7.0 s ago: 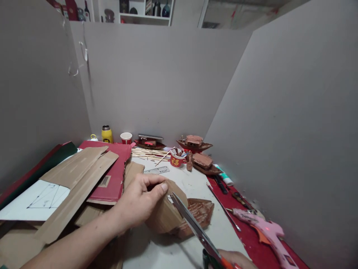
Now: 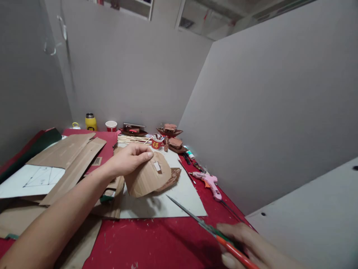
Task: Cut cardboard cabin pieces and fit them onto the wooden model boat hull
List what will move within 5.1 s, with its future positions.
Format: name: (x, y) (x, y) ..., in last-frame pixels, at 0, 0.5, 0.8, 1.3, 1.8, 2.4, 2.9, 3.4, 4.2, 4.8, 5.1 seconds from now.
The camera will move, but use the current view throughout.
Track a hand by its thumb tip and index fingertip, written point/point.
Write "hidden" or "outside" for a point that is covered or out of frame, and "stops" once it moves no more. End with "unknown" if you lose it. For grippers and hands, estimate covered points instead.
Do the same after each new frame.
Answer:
scissors with green and orange handles: (213, 232) (196, 216) (197, 219) stops
cardboard cabin piece with window slot: (147, 175) (150, 176) (160, 190) (183, 162) (176, 169) (170, 171) (168, 172) (166, 173) (167, 172) (168, 175) (166, 175)
left hand: (156, 155)/(154, 164) (159, 156)/(156, 153) (177, 174)/(175, 159) (171, 158)/(172, 140) (158, 167)/(170, 158) (160, 172)/(166, 168) (156, 172)/(160, 171) (154, 173)/(157, 173) (155, 174)/(158, 176) (155, 178)/(161, 175) (154, 177)/(159, 179)
right hand: (220, 256)/(218, 252) (209, 228)/(206, 225) (206, 194)/(196, 179) (198, 161)/(196, 165) (190, 173)/(186, 171) (181, 174)/(178, 174) (178, 177)/(178, 178) (180, 177)/(178, 178) (178, 175)/(176, 176) (176, 177)/(175, 180) (176, 177)/(175, 181)

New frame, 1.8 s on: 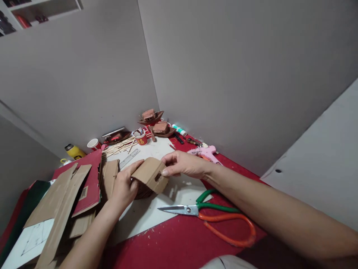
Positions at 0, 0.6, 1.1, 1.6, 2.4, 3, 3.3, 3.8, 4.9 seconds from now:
left hand: (135, 179)/(145, 162) (145, 179)/(151, 171) (143, 179)/(147, 175) (143, 181)/(147, 179) (144, 182)/(147, 182) (144, 187)/(150, 179) (144, 185)/(149, 185) (146, 183)/(148, 183) (143, 181)/(144, 174)
right hand: (161, 176)/(161, 173) (162, 174)/(161, 174) (165, 176)/(164, 177) (167, 174)/(166, 176) (167, 171)/(165, 174) (164, 176)/(166, 178) stops

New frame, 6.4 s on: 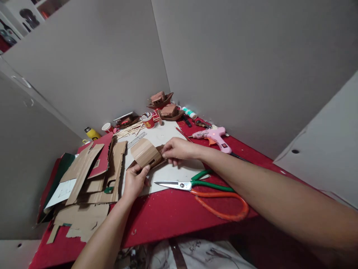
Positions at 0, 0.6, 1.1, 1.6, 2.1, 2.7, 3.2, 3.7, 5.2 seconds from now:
cardboard cabin piece with window slot: (146, 154) (141, 154) (155, 162) (145, 155) (135, 155) (141, 155) (140, 155) (132, 155) (142, 158)
left hand: (151, 166)/(151, 171) (145, 165)/(146, 166) (155, 176)/(155, 173) (154, 169)/(153, 171) (149, 172)/(150, 178) (149, 171)/(154, 176) (151, 171)/(155, 177) (140, 169)/(142, 166) (130, 167)/(132, 165)
right hand: (162, 156)/(162, 160) (161, 144)/(149, 133) (159, 146)/(149, 144) (163, 141)/(150, 134) (149, 167)/(154, 170) (154, 168)/(156, 175) (154, 167)/(158, 171) (151, 147)/(156, 155) (161, 151)/(146, 138)

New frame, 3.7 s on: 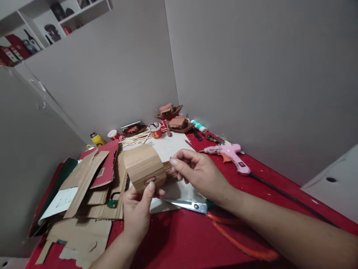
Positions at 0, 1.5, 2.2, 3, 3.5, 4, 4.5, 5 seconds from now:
cardboard cabin piece with window slot: (144, 167) (157, 171) (160, 169) (163, 169) (164, 170) (165, 171) (158, 172) (159, 172)
brown model boat hull: (169, 171) (169, 171) (169, 171) (169, 171) (165, 175) (161, 173) (137, 167) (138, 168)
left hand: (153, 184)/(155, 180) (143, 181)/(145, 178) (155, 173)/(148, 171) (158, 174)/(155, 176) (161, 180)/(156, 183) (162, 182)/(160, 179) (141, 184)/(147, 185) (143, 184)/(150, 185)
right hand: (168, 161)/(173, 170) (177, 165)/(161, 150) (168, 162)/(167, 163) (173, 162)/(168, 165) (175, 163)/(168, 166) (173, 161)/(163, 162) (166, 157)/(158, 158) (168, 159)/(167, 166)

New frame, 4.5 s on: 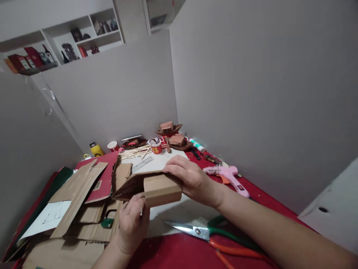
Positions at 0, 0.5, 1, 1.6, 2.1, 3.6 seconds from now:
brown model boat hull: (147, 184) (145, 185) (160, 196) stops
left hand: (143, 202)/(150, 202) (145, 202)/(152, 203) (159, 203)/(159, 195) (159, 193)/(160, 200) (159, 192)/(159, 191) (162, 204)/(159, 200)
right hand: (171, 175)/(163, 176) (172, 176)/(172, 184) (165, 187)/(171, 188) (174, 186)/(171, 190) (174, 187)/(174, 189) (166, 187)/(169, 188)

